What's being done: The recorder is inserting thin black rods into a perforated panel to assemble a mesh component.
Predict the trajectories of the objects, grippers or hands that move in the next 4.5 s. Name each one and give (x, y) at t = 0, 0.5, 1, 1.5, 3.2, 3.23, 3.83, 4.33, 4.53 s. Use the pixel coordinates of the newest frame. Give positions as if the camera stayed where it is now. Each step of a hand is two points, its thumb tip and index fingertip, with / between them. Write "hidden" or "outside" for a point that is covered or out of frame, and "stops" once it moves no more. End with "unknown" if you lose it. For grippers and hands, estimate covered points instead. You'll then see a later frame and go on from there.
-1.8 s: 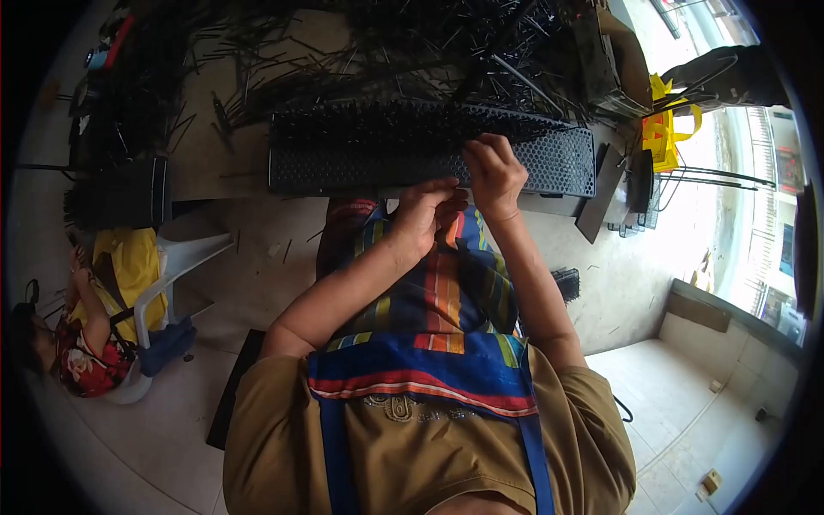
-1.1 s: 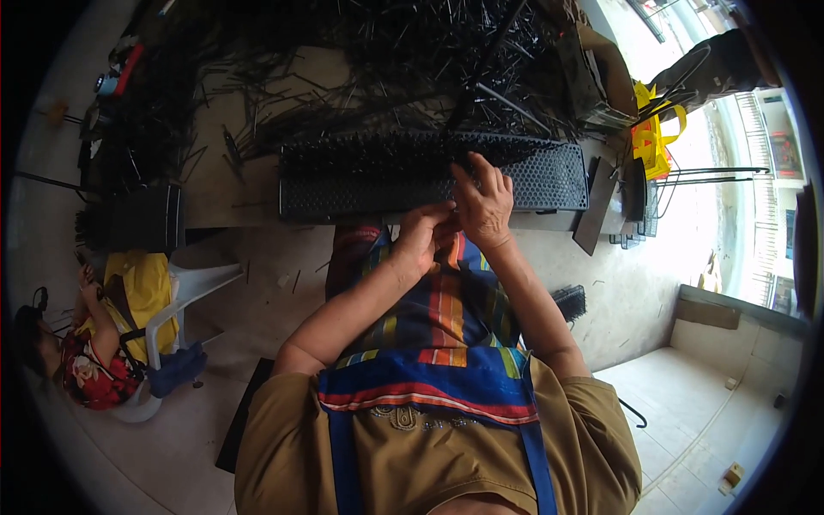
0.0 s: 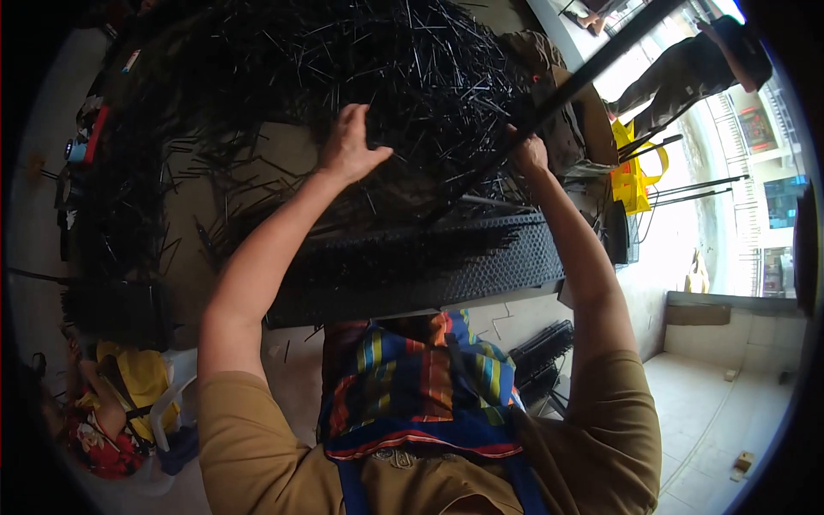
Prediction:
bundle of thin black rods: hidden hidden hidden hidden hidden hidden (403, 105) (395, 100) (386, 111)
left hand: (383, 146)/(360, 103) (412, 170)/(427, 142) (375, 162)/(373, 122) (340, 187)/(328, 140) (359, 177)/(358, 130) (358, 177)/(358, 130) (412, 90)/(403, 84) (391, 65)/(387, 71) (373, 76)/(374, 81)
right hand: (508, 128)/(517, 135) (453, 143)/(454, 151) (420, 161)/(412, 136) (424, 161)/(418, 141) (457, 158)/(455, 151) (458, 157)/(456, 150) (406, 138)/(426, 87) (412, 147)/(420, 106) (416, 145)/(417, 114)

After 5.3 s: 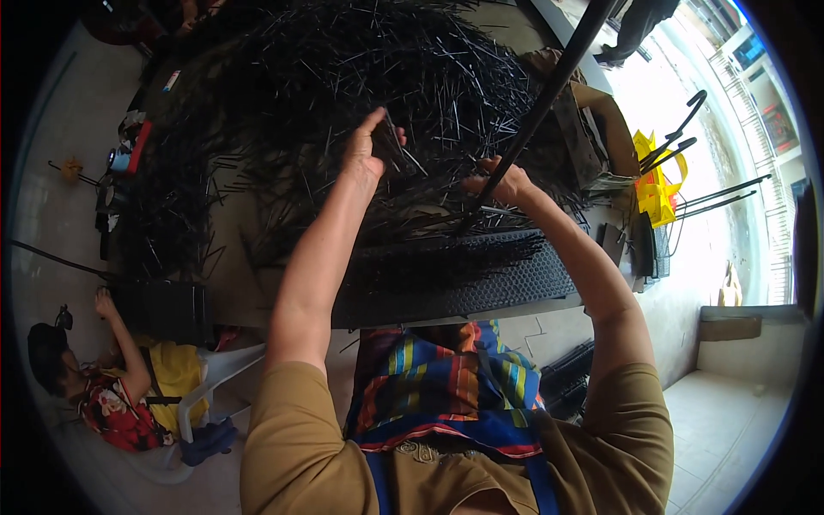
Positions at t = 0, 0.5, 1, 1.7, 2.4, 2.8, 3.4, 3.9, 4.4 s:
bundle of thin black rods: (390, 144) (429, 172) (446, 178) (443, 160) (413, 117) (400, 104) (426, 141) (392, 182) (342, 169)
left hand: (380, 114)/(382, 120) (445, 169)/(453, 165) (457, 190)/(459, 185) (450, 141)/(453, 140) (421, 89)/(413, 85) (423, 86)/(418, 90) (433, 122)/(438, 119) (403, 197)/(402, 179) (359, 157)/(359, 156)
right hand: (472, 185)/(486, 175) (466, 95)/(447, 95) (485, 105)/(482, 108) (448, 97)/(441, 105) (435, 104)/(406, 137) (436, 86)/(412, 104) (446, 95)/(427, 116) (432, 112)/(428, 119) (449, 109)/(448, 111)

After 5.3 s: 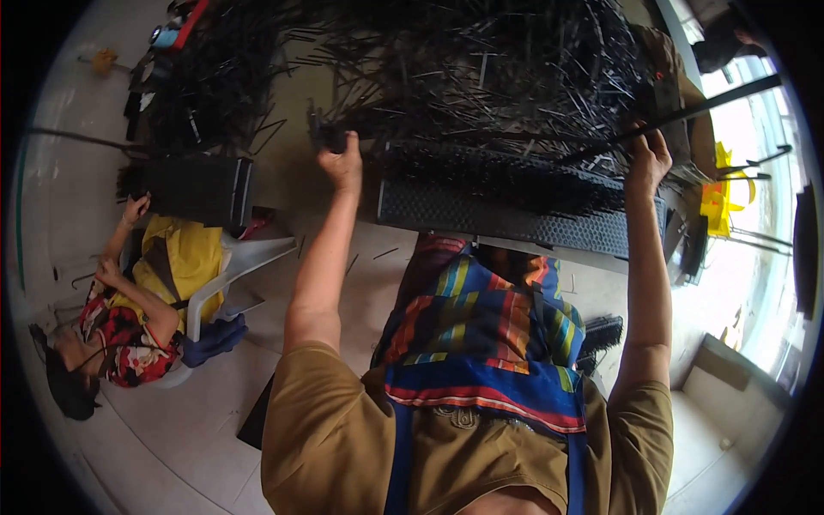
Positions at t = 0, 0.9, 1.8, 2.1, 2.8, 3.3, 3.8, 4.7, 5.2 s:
bundle of thin black rods: (332, 139) (342, 208) (391, 221) (363, 189) (438, 263) (428, 258) (415, 260) stops
left hand: (350, 132)/(346, 134) (356, 196)/(358, 199) (411, 212)/(406, 215) (374, 180)/(371, 178) (465, 274)/(459, 260) (448, 258)/(447, 253) (439, 260)/(440, 256) (441, 260)/(441, 252) (443, 256)/(444, 250)
right hand: (634, 126)/(636, 119) (593, 232)/(610, 220) (619, 207)/(629, 196) (620, 213)/(629, 201) (470, 244)/(471, 234) (488, 227)/(493, 219) (443, 184)/(441, 178) (438, 189)/(430, 176) (436, 192)/(430, 182)

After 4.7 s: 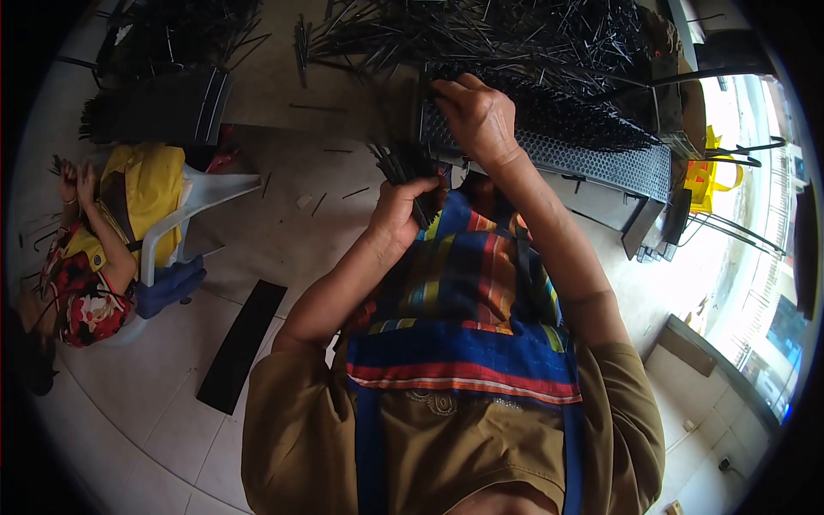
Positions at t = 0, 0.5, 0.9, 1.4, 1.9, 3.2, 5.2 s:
right hand: (444, 98)/(437, 84) (441, 102)/(435, 91) (444, 102)/(445, 97) (443, 112)/(439, 98) (452, 132)/(449, 125) (457, 125)/(457, 119) (491, 98)/(491, 93)

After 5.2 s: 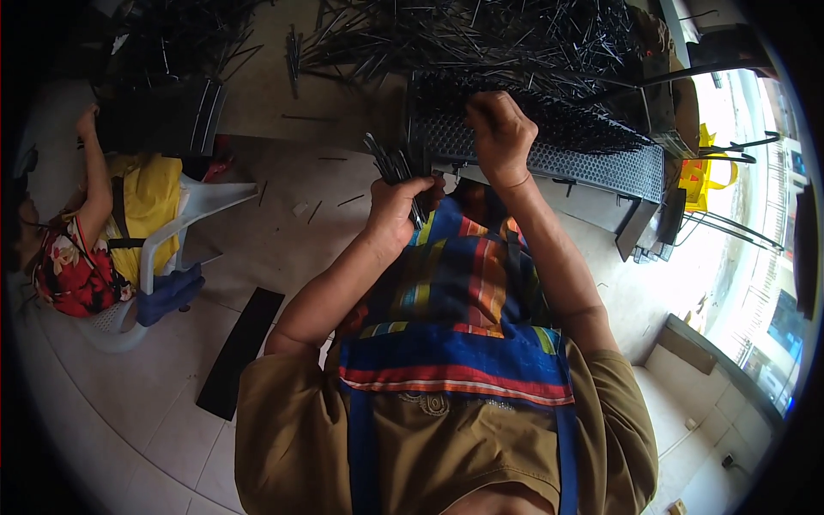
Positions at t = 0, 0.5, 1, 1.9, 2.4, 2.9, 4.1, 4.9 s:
left hand: (430, 180)/(434, 174) (431, 179)/(435, 173) (445, 181)/(446, 172) (441, 178)/(441, 172) (439, 178)/(442, 174) (443, 175)/(445, 173) (448, 183)/(445, 167) (449, 186)/(447, 179)
right hand: (477, 105)/(477, 100) (465, 109)/(463, 102) (452, 146)/(455, 137) (477, 98)/(479, 98) (473, 107)/(473, 105) (457, 109)/(460, 102) (467, 127)/(472, 116) (497, 110)/(502, 108)

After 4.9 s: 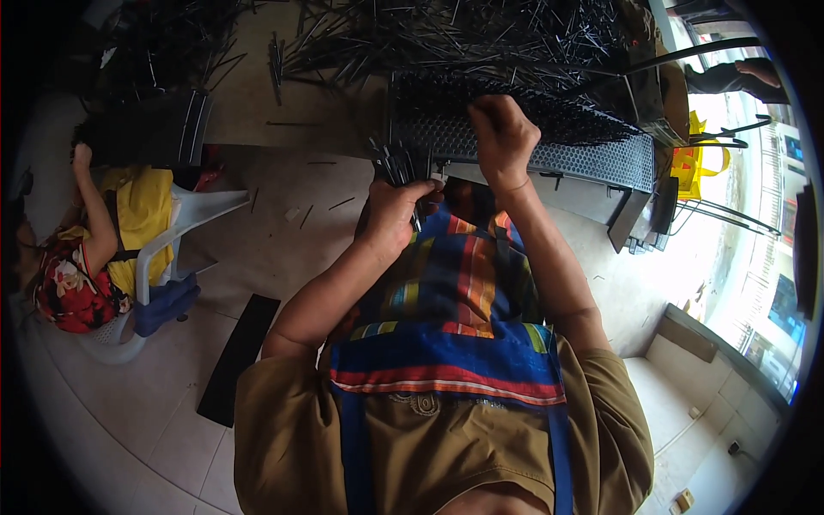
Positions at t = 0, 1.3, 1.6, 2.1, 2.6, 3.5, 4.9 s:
bundle of thin black rods: (402, 175) (408, 171) (407, 171) (413, 170) (419, 169) stops
left hand: (433, 184)/(432, 178) (437, 176)/(438, 170) (437, 177)/(436, 170) (439, 175)/(438, 170) (453, 178)/(449, 169) stops
right hand: (478, 106)/(482, 103) (484, 118)/(491, 107) (471, 109)/(474, 98) (457, 107)/(458, 103) (458, 149)/(462, 140) (472, 119)/(470, 114) (469, 122)/(470, 112)

